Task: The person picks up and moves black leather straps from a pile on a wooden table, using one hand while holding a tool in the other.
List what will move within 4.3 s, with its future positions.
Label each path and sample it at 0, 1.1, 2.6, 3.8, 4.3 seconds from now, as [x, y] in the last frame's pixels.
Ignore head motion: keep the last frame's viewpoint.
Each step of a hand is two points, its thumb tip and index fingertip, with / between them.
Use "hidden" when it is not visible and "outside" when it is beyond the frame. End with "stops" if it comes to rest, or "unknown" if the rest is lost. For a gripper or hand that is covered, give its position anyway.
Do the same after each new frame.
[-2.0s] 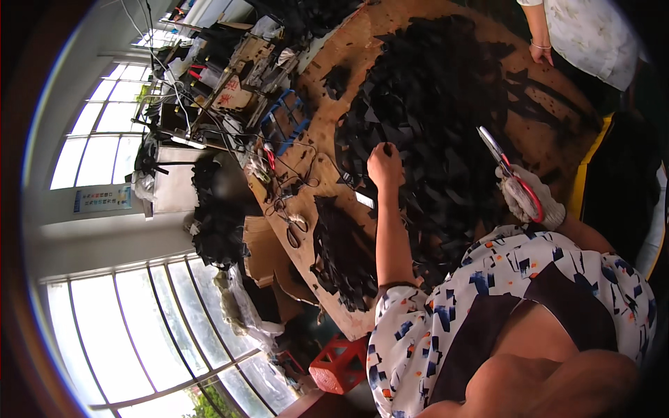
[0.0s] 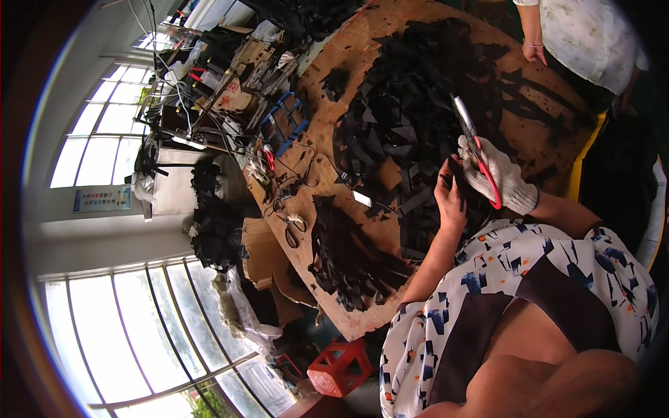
red-handled scissors: [477, 152] [486, 171] [483, 171] [468, 184] [489, 162]
black leather strap: [452, 186] [450, 172] [458, 192] [457, 202] [356, 266]
left hand: [461, 170]/[456, 156] [440, 159]/[442, 166] [449, 172]/[450, 175] [443, 177]/[455, 180] [313, 256]/[325, 237]
right hand: [469, 157]/[468, 135] [487, 167]/[475, 172] [486, 180]/[478, 176] [472, 202]/[469, 171] [494, 148]/[489, 157]

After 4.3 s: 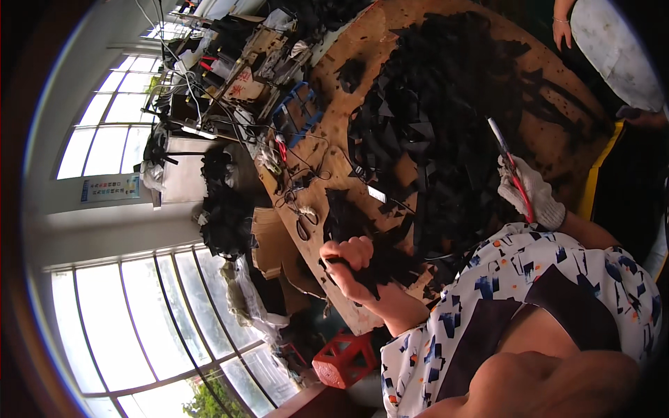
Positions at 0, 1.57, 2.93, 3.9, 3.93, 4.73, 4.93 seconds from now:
red-handled scissors: [510, 167] [504, 179] [505, 177] [512, 178] [516, 177] stops
black leather strap: hidden [468, 174] [476, 186] hidden hidden hidden hidden
black leather strap: hidden hidden hidden [427, 127] [427, 127] [469, 168] [480, 170]
left hand: [332, 258]/[345, 238] [454, 157]/[451, 160] [466, 173]/[463, 169] [426, 131]/[415, 127] [424, 132]/[415, 126] [459, 155]/[458, 158] [469, 156]/[471, 162]
right hand: [515, 153]/[510, 162] [498, 184]/[494, 181] [513, 170]/[503, 183] [518, 170]/[510, 182] [520, 170]/[511, 181] [524, 156]/[511, 168] [524, 158]/[509, 175]

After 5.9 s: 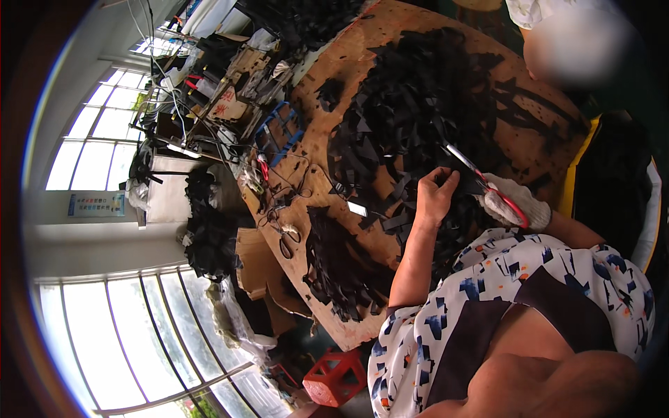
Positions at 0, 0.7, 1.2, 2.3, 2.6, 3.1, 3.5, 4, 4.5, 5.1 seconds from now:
red-handled scissors: [485, 183] [498, 170] [503, 167] [500, 169] [490, 182] [489, 189] [487, 190] [487, 174] [488, 181] [496, 170]
black leather strap: [465, 185] [348, 264] hidden hidden hidden hidden hidden hidden hidden hidden
black leather strap: hidden hidden [444, 187] [438, 184] [458, 186] [466, 189] [467, 194] [462, 199] [415, 229] hidden
left hand: [456, 170]/[455, 175] [305, 263]/[304, 244] [449, 187]/[438, 186] [429, 174]/[428, 171] [447, 173]/[450, 181] [455, 176]/[455, 185] [457, 181]/[457, 191] [456, 184]/[458, 191] [384, 208]/[402, 210] [442, 200]/[438, 196]
right hand: [489, 189]/[479, 183] [507, 162]/[496, 174] [511, 161]/[497, 172] [510, 160]/[496, 173] [495, 172]/[482, 180] [490, 193]/[477, 185] [489, 195]/[480, 193] [490, 168]/[479, 179] [488, 167]/[478, 175] [500, 159]/[492, 170]

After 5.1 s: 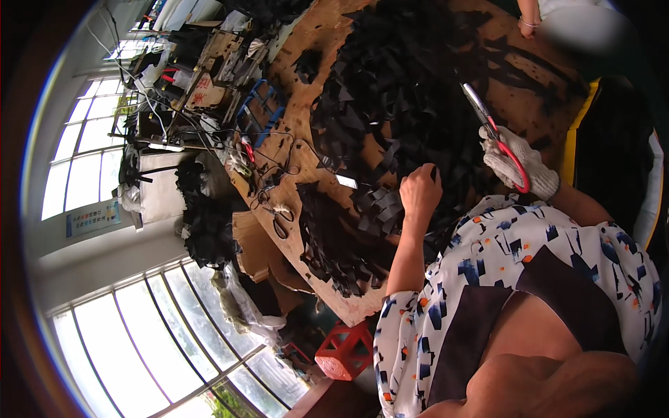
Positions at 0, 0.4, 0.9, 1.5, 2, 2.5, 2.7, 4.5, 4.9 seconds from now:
red-handled scissors: [494, 135] [499, 138] [493, 138] [484, 141] [489, 132] [489, 138] [485, 147] [485, 149] [499, 132]
black leather strap: hidden hidden hidden hidden [438, 173] [447, 149] [451, 142] [422, 190] hidden
left hand: [437, 167]/[432, 163] [435, 159]/[433, 145] [450, 165]/[457, 148] [437, 169]/[443, 162] [434, 165]/[432, 160] [437, 140]/[443, 147] [441, 139]/[447, 144] [394, 163]/[407, 163] [341, 190]/[339, 185]
right hand: [498, 123]/[489, 134] [502, 123]/[494, 136] [485, 153]/[485, 140] [477, 161]/[475, 146] [484, 147]/[482, 139] [491, 133]/[478, 138] [487, 144]/[475, 145] [482, 140]/[475, 143] [500, 119]/[494, 132]

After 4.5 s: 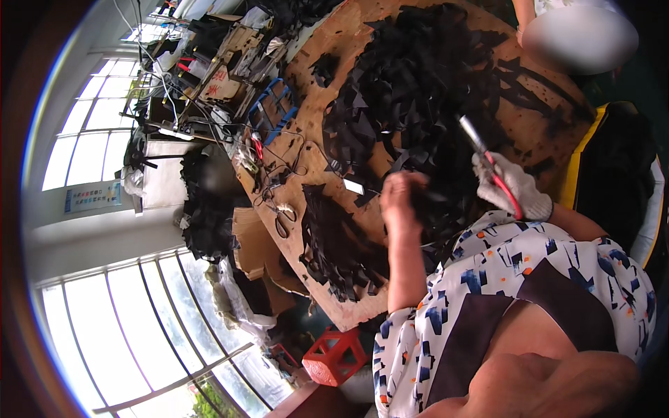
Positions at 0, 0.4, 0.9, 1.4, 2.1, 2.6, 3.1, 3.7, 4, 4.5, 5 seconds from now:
red-handled scissors: [490, 165] [504, 149] [502, 152] [502, 154] [500, 149] [490, 166] [487, 173] [487, 174] [486, 165] [494, 152] [485, 157]
black leather strap: hidden hidden hidden [388, 152] [419, 169] [450, 168] [460, 171] [466, 175] [467, 177] [373, 206] [290, 320]
left hand: [402, 173]/[414, 174] [347, 195]/[346, 190] [392, 152]/[388, 148] [389, 155]/[384, 149] [418, 155]/[421, 145] [441, 152]/[442, 152] [448, 152]/[447, 158] [454, 156]/[452, 161] [455, 158]/[453, 162] [297, 220]/[313, 201] [228, 336]/[236, 318]
right hand: [488, 156]/[481, 158] [507, 137]/[500, 149] [501, 143]/[494, 152] [499, 145]/[490, 155] [501, 138]/[489, 150] [490, 160]/[478, 162] [485, 180]/[479, 171] [485, 184]/[479, 172] [492, 166]/[482, 172] [503, 146]/[488, 155] [489, 151]/[477, 161]

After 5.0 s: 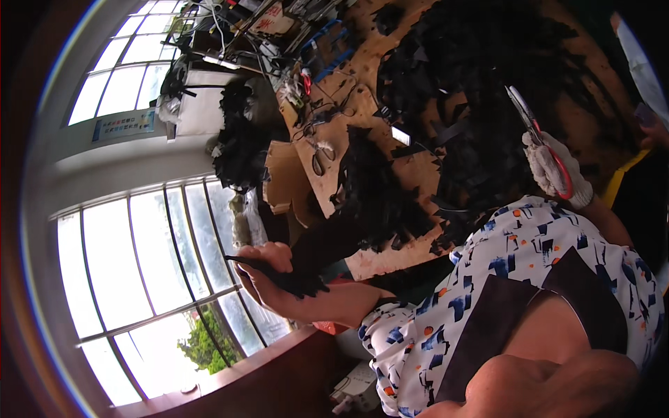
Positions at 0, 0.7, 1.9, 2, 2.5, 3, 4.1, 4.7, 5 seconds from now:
red-handled scissors: [539, 139] [543, 141] [538, 148] [537, 148] [540, 143] [538, 141] [537, 156] [546, 141] [535, 143]
black leather strap: [314, 256] [358, 180] hidden hidden hidden hidden hidden hidden hidden
black leather strap: hidden hidden hidden [442, 132] [458, 142] [492, 136] [514, 153] [475, 162] [369, 224]
left hand: [243, 263]/[257, 245] [368, 132]/[340, 130] [452, 135]/[436, 126] [452, 134]/[439, 130] [442, 120]/[448, 136] [483, 123]/[486, 121] [507, 132]/[507, 134] [458, 141]/[453, 129] [327, 238]/[330, 225]
right hand: [544, 133]/[531, 140] [551, 136]/[538, 143] [544, 142]/[539, 156] [541, 141]/[536, 155] [546, 135]/[535, 150] [541, 132]/[529, 140] [536, 165]/[529, 154] [554, 134]/[541, 144] [543, 137]/[532, 148]

